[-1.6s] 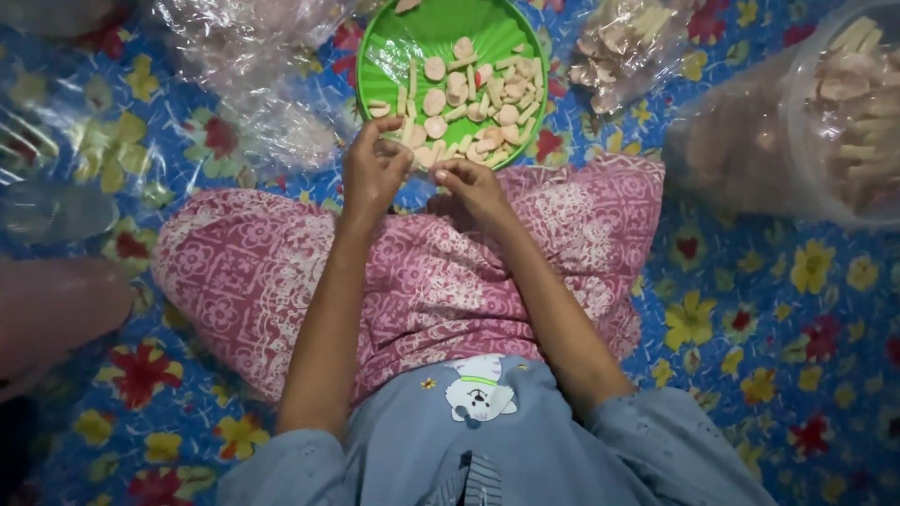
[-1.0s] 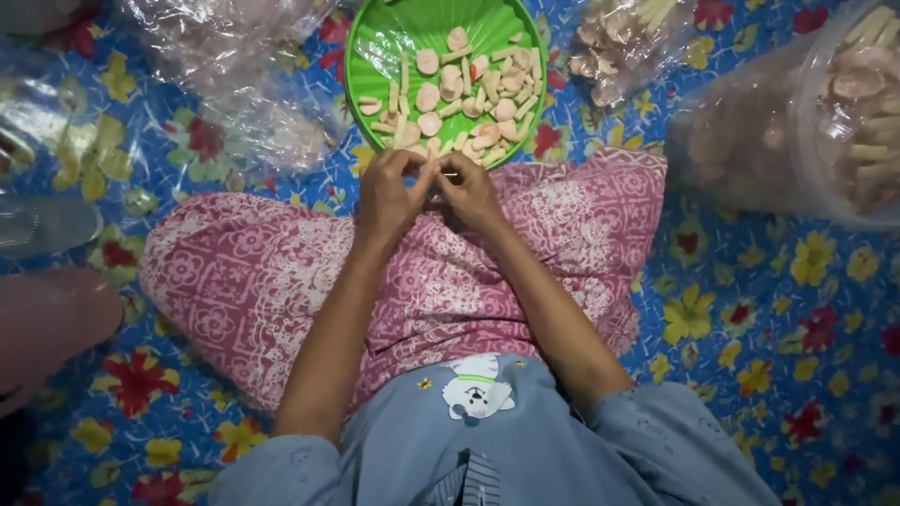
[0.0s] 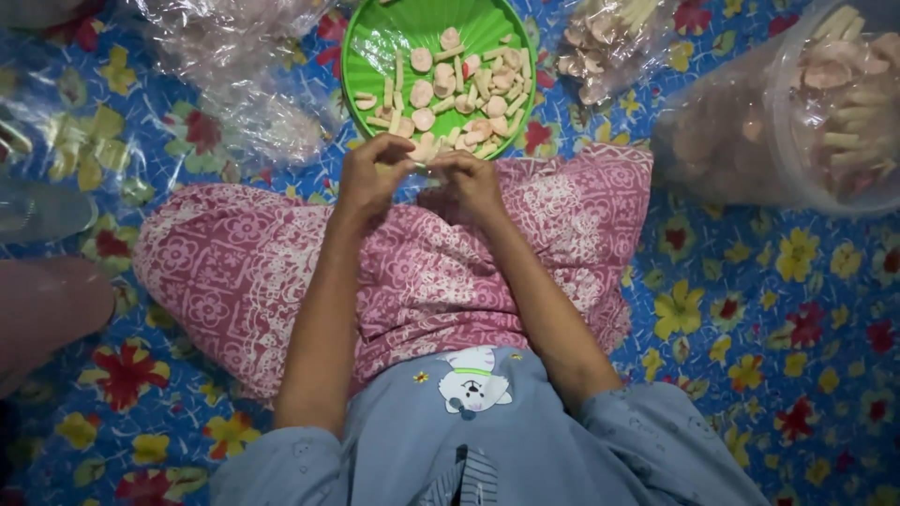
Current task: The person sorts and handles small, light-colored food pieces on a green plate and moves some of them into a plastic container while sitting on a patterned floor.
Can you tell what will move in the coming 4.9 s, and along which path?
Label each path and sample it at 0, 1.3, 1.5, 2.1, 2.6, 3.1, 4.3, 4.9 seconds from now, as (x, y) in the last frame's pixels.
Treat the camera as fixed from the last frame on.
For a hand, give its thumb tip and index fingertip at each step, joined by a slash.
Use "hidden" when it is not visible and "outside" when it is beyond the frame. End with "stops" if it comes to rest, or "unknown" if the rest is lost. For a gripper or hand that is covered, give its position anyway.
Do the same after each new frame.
small clear plastic bag: (420, 167) (392, 136) (400, 149) (415, 165) (410, 160) (396, 137) (405, 163) (387, 145)
left hand: (415, 170)/(413, 152) (384, 139)/(369, 118) (395, 154)/(385, 130) (411, 175)/(406, 150) (402, 169)/(398, 147) (392, 153)/(387, 130) (405, 173)/(399, 143) (374, 147)/(364, 126)
right hand: (448, 177)/(431, 171) (418, 149)/(412, 133) (422, 154)/(420, 144) (422, 163)/(429, 150) (418, 154)/(421, 137) (417, 121)/(410, 111) (408, 170)/(416, 154) (406, 141)/(406, 129)

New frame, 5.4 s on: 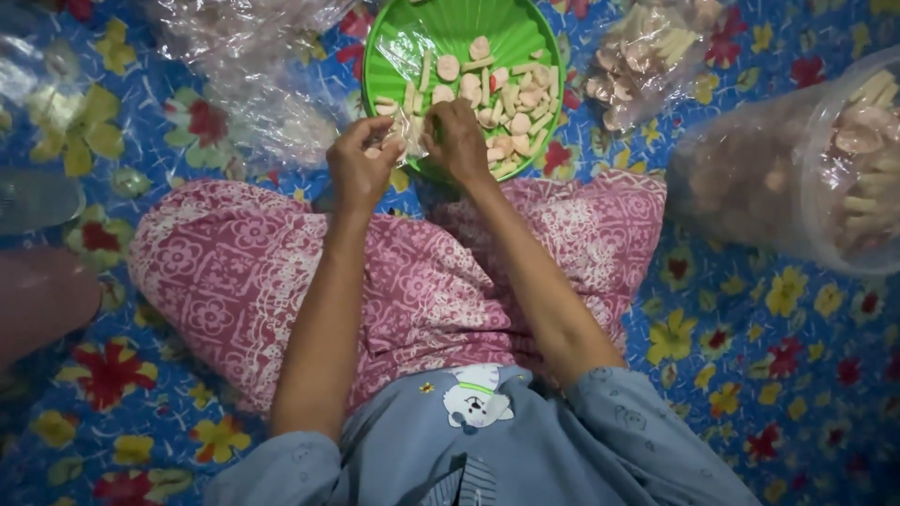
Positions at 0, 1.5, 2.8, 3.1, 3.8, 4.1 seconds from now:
small clear plastic bag: (404, 138) (433, 174) (421, 149) (435, 158) (438, 174) (434, 172)
left hand: (402, 148)/(391, 121) (434, 182)/(428, 154) (415, 156)/(409, 131) (421, 159)/(416, 136) (429, 181)/(426, 153) (432, 184)/(429, 151)
right hand: (426, 137)/(429, 116) (438, 178)/(446, 162) (443, 134)/(449, 122) (454, 154)/(459, 145) (456, 173)/(459, 164) (450, 172)/(454, 160)

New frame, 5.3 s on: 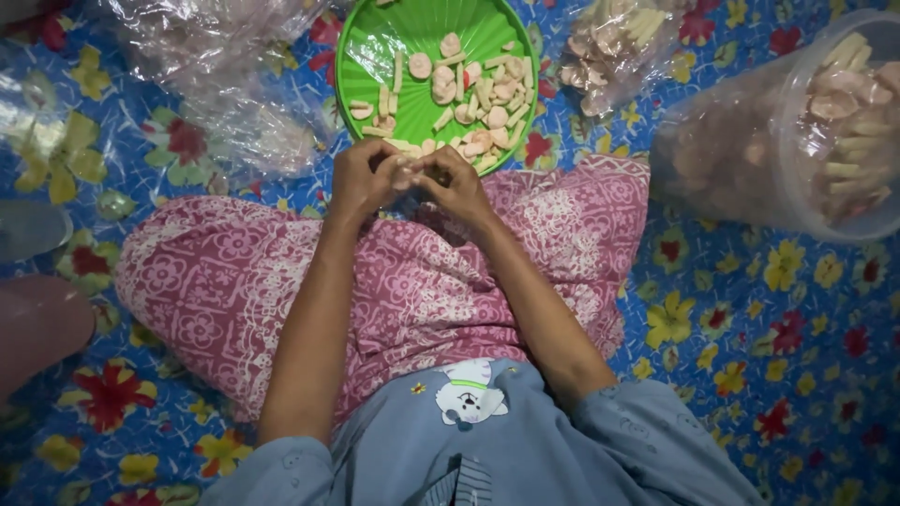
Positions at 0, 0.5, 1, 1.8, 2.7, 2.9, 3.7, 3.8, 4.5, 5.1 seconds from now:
small clear plastic bag: (405, 174) (404, 175) (400, 191) (566, 53) (630, 3) stops
small clear plastic bag: hidden hidden hidden hidden (269, 144) (273, 136) (283, 118) (281, 114) (300, 121) (324, 131)
left hand: (401, 161)/(400, 159) (401, 158)/(400, 152) (402, 176)/(396, 175) (377, 166)/(379, 148) (267, 150)/(256, 136) (299, 135)/(280, 119) (251, 130)/(252, 115) (255, 126)/(256, 113) (262, 137)/(260, 134) (299, 121)/(308, 129)
right hand: (415, 182)/(416, 169) (420, 175)/(419, 164) (417, 199)/(422, 194) (589, 73)/(588, 71) (454, 162)/(452, 148) (450, 160)/(449, 148) (326, 127)/(325, 109) (308, 120)/(309, 103) (349, 115)/(347, 113) (365, 129)/(366, 126)

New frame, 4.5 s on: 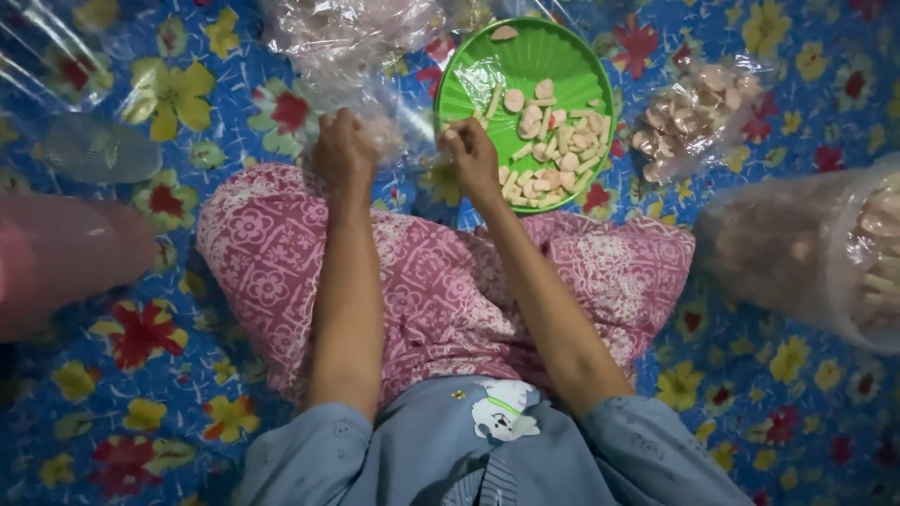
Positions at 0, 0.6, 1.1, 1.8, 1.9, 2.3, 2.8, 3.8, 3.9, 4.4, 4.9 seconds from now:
small clear plastic bag: (399, 129) (427, 144) (432, 156) (483, 181) (483, 174) (508, 196) (498, 194) (499, 215) (496, 216) (495, 211) (503, 192)
left hand: (357, 135)/(356, 132) (410, 129)/(414, 138) (420, 137)/(417, 139) (385, 132)/(379, 111) (433, 143)/(439, 138) (509, 194)/(505, 182) (497, 183)/(496, 181) (505, 208)/(504, 202) (504, 209)/(500, 205) (493, 204)/(487, 204) (498, 191)/(496, 173)
right hand: (448, 134)/(446, 132) (463, 149)/(464, 148) (454, 160)/(452, 159) (512, 186)/(512, 177) (513, 191)/(513, 183) (503, 193)/(506, 188) (497, 192)/(499, 186) (498, 204)/(506, 196) (497, 208)/(506, 198) (503, 209)/(503, 205) (525, 216)/(514, 200)

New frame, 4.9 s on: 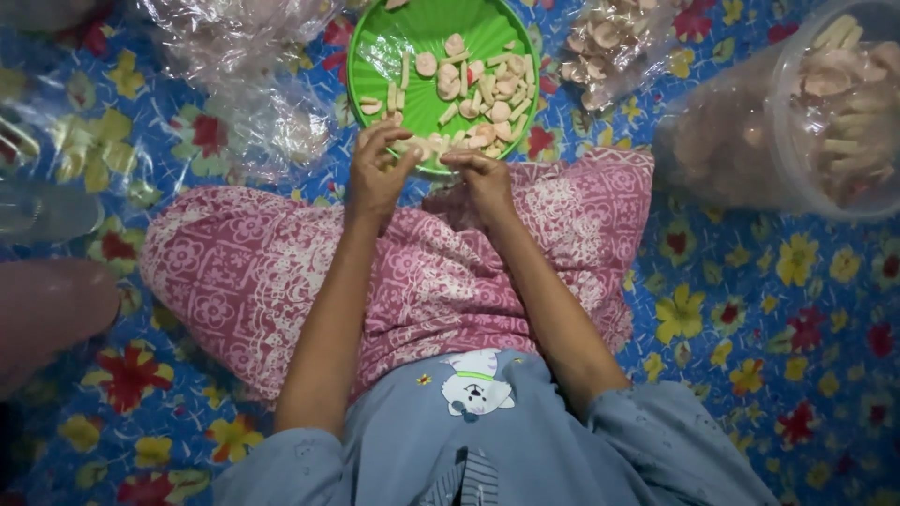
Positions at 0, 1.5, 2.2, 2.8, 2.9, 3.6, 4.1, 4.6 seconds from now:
small clear plastic bag: (427, 156) (411, 135) (417, 143) (435, 155) (434, 157) (432, 161) (411, 143) (415, 145)
left hand: (417, 157)/(409, 138) (402, 136)/(395, 113) (411, 145)/(398, 122) (426, 167)/(422, 140) (425, 167)/(422, 141) (427, 168)/(426, 147) (407, 142)/(400, 122) (408, 141)/(400, 120)
right hand: (462, 176)/(445, 163) (451, 82)/(441, 76) (455, 112)/(456, 104) (454, 149)/(460, 144) (451, 155)/(456, 147) (436, 155)/(441, 150) (438, 131)/(432, 109) (446, 137)/(448, 125)

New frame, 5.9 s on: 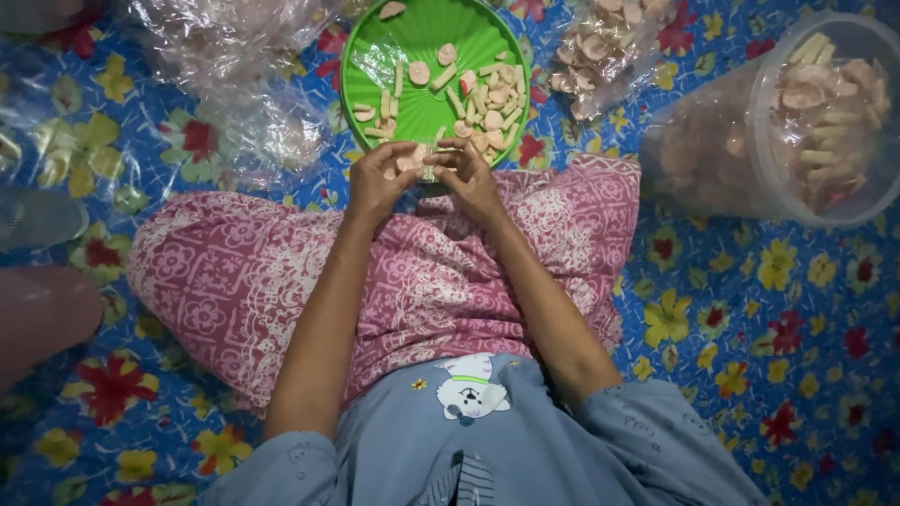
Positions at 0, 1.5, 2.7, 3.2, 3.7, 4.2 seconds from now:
left hand: (423, 177)/(412, 147) (422, 169)/(416, 137) (423, 169)/(425, 150) (432, 170)/(421, 147) (420, 154)/(416, 150) (421, 160)/(416, 158)
right hand: (431, 173)/(439, 143) (442, 151)/(455, 145) (445, 165)/(449, 158) (434, 164)/(435, 159) (431, 160)/(440, 141) (429, 168)/(428, 165)

